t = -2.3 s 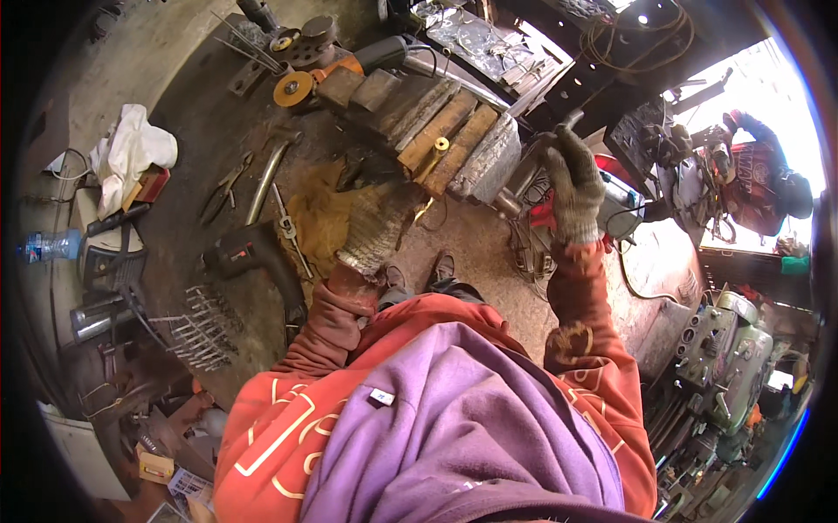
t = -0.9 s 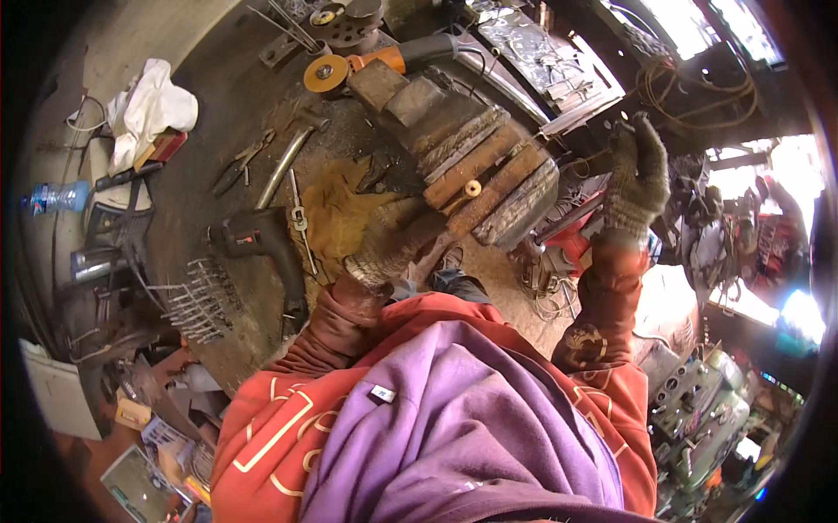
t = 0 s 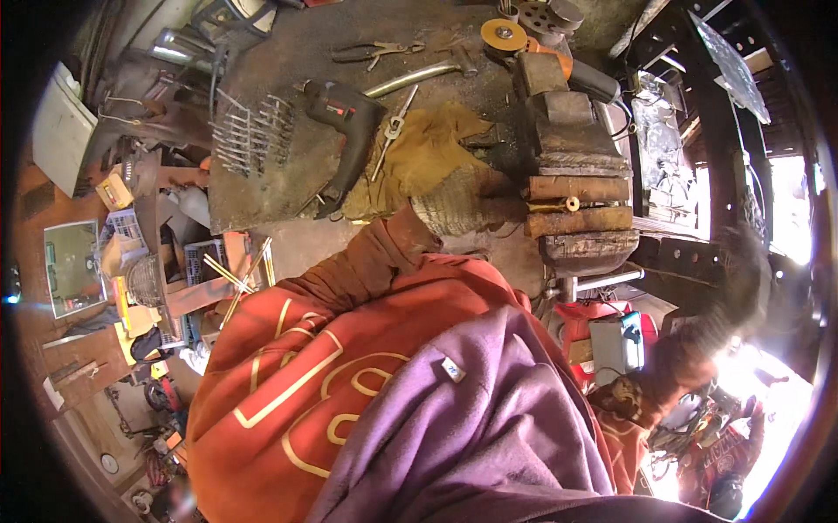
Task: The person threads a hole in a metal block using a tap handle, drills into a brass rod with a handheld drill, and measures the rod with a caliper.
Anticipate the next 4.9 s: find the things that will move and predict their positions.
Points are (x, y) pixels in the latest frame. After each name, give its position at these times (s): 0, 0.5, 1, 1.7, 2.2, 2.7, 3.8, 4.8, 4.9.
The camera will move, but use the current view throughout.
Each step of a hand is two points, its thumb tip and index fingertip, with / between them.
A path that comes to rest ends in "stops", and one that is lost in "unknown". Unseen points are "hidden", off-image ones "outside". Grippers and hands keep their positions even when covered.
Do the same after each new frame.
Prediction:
silver tap wrench: (394, 128) (394, 128) (422, 119) (402, 135) (391, 140) (444, 143) (372, 126) stops
dark gray corded drill: (346, 111) (346, 111) (346, 111) (346, 111) (346, 111) (361, 109) (473, 59) (748, 230) (747, 240)
left hand: (522, 216)/(518, 211) (436, 163)/(432, 149) (430, 141)/(429, 134) (381, 95)/(392, 98) (398, 140)/(408, 131) (334, 95)/(327, 90) (408, 51)/outside (708, 308)/(752, 261) (696, 318)/(744, 264)
right hand: (739, 243)/(739, 228) (652, 248)/(651, 243) (651, 310)/(661, 298) (554, 275)/(583, 258) (397, 175)/(406, 144) (387, 156)/(405, 148) (463, 310)/(703, 225) unknown

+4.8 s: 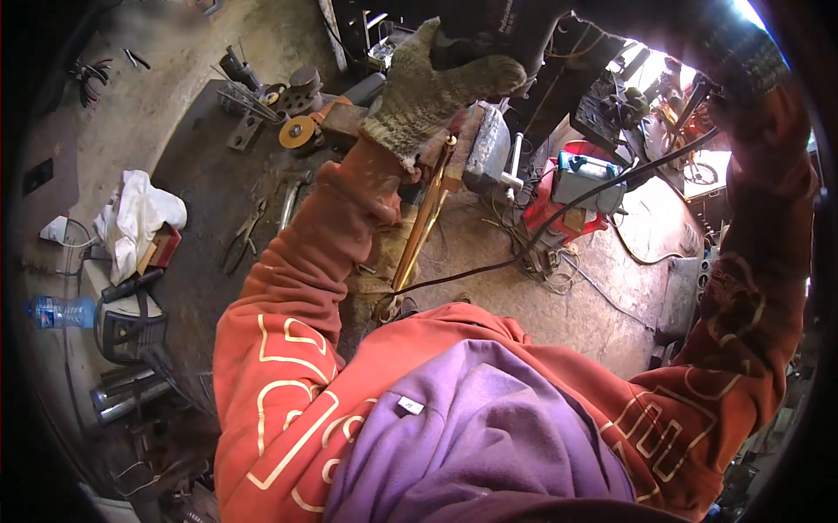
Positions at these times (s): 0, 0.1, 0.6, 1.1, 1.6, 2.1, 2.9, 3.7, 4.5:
silver tap wrench: (321, 250) (321, 250) (321, 250) (321, 250) (321, 250) (314, 204) (477, 52) (424, 57) (426, 92)
dark gray corded drill: (504, 29) (509, 32) (497, 35) (458, 107) (302, 316) (314, 291) (299, 270) stops
left hand: (536, 69)/(525, 32) (543, 79)/(527, 38) (510, 95)/(491, 50) (428, 111)/(390, 32) (297, 357)/(250, 298) (303, 311)/(281, 282) (324, 233)/(305, 222) (426, 116)/(423, 110) (458, 79)/(435, 101)
right hand: (587, 4)/outside (602, 47)/(580, 13) (603, 203)/(596, 168) (574, 178)/(565, 156) (332, 250)/(332, 244) (347, 220)/(346, 207) (476, 118)/(470, 103) (459, 135)/(451, 111) (467, 134)/(471, 149)

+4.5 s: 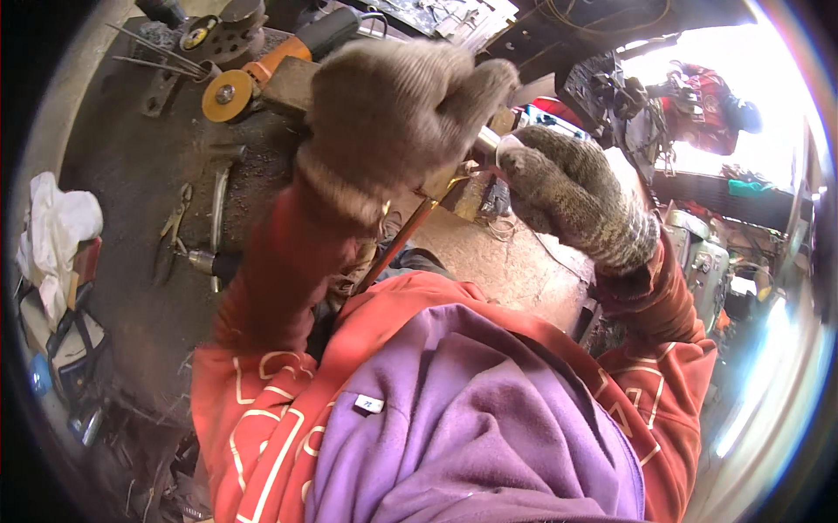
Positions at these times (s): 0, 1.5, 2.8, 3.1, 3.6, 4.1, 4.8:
silver tap wrench: (495, 144) hidden hidden (711, 236) (768, 274) (704, 233) (530, 144)
left hand: (514, 85)/(457, 97) (461, 159)/(419, 137) (506, 97)/(459, 29) (493, 209)/(451, 140) (459, 216)/(449, 159) (469, 146)/(420, 151) (526, 100)/(494, 97)
right hand: (502, 171)/(491, 177) (411, 130)/(394, 133) (532, 101)/(531, 64) (360, 144)/(349, 118) (413, 127)/(399, 104) (491, 157)/(462, 144) (503, 149)/(477, 166)

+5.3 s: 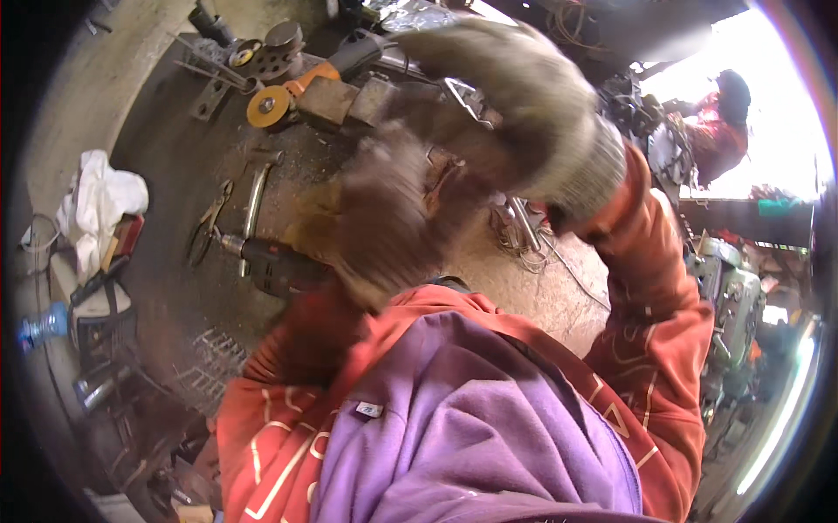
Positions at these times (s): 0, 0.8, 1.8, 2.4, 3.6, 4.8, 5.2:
silver tap wrench: (469, 105) hidden (479, 140) (453, 163) (481, 142) (473, 137) (449, 134)
left hand: (487, 180)/(426, 132) (486, 169)/(457, 129) (483, 30)/(466, 3) (464, 211)/(474, 158) (521, 74)/(530, 72) (477, 120)/(466, 81) (402, 125)/(392, 87)
right hand: (418, 106)/(405, 52) (474, 136)/(469, 136) (487, 134)/(471, 135) (402, 115)/(404, 99) (477, 126)/(455, 147) (406, 15)/outside (424, 104)/(408, 77)

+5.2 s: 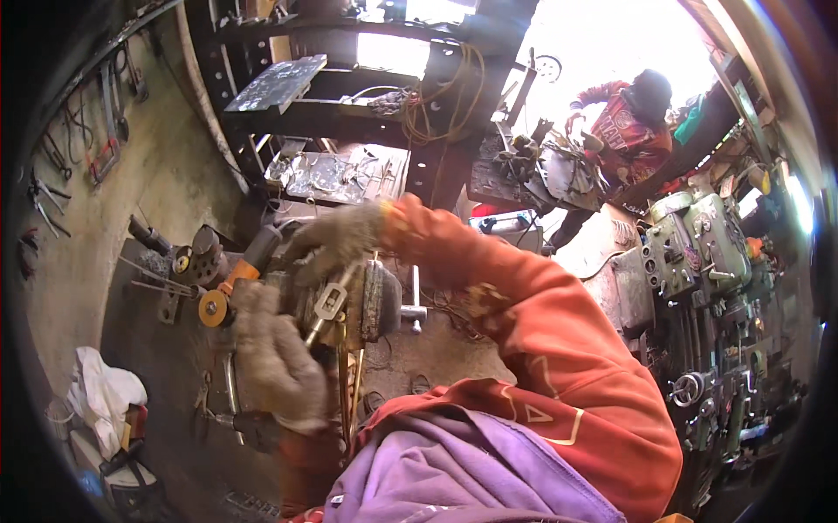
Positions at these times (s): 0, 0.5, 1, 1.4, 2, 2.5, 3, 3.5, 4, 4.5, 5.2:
silver tap wrench: (330, 301) (327, 316) (334, 303) (337, 299) (320, 308) (319, 310) (317, 313) (336, 291) (367, 269) (334, 284) (358, 344)
left hand: (282, 319)/(269, 292) (299, 245)/(306, 226) (297, 228)/(307, 219) (263, 266)/(290, 245) (354, 195)/(372, 210) (410, 272)/(396, 252) (448, 353)/(446, 327) (453, 368)/(450, 321) (355, 205)/(346, 199) (342, 342)/(322, 327) (303, 280)/(292, 273)
right hand: (308, 283)/(293, 263) (247, 337)/(218, 268) (325, 331)/(306, 270) (265, 249)/(270, 205) (332, 333)/(335, 263) (334, 318)/(324, 267) (346, 260)/(334, 244) (298, 294)/(272, 296) (385, 427)/(322, 397) (292, 290)/(260, 292) (300, 351)/(233, 341)

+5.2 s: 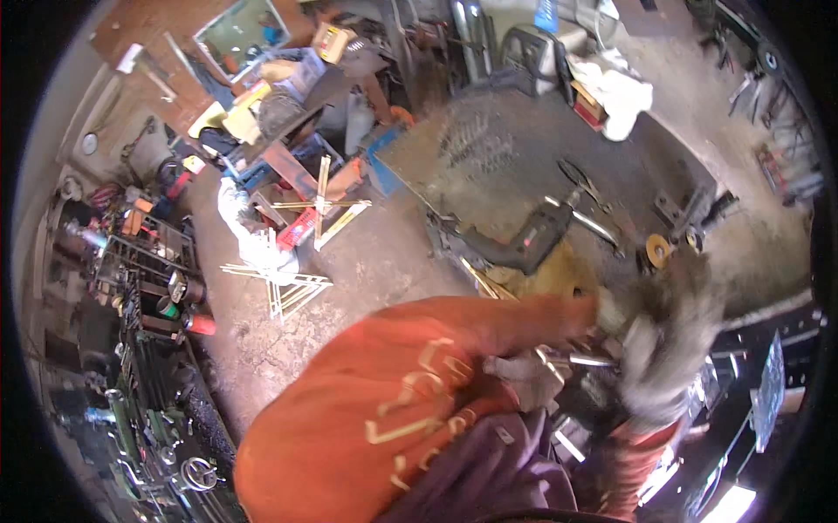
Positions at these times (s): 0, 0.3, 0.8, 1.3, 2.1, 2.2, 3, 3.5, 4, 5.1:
silver tap wrench: (596, 362) (643, 365) (612, 348) (623, 362) (614, 347) (616, 346) (624, 341) (634, 353) (629, 339) (649, 347)
left hand: (665, 351)/(669, 345) (637, 326)/(648, 316) (642, 289)/(651, 316) (707, 417)/(702, 409) (640, 443)/(637, 450) (612, 448)/(614, 459) (632, 434)/(639, 429) (593, 319)/(596, 296) (685, 350)/(666, 324) (563, 397)/(572, 387)
right hand: (642, 313)/(676, 262) (688, 350)/(691, 309) (636, 281)/(663, 253) (529, 280)/(578, 235) (592, 379)/(633, 375) (594, 371)/(625, 376) (623, 391)/(626, 399) (622, 391)/(626, 404) stops

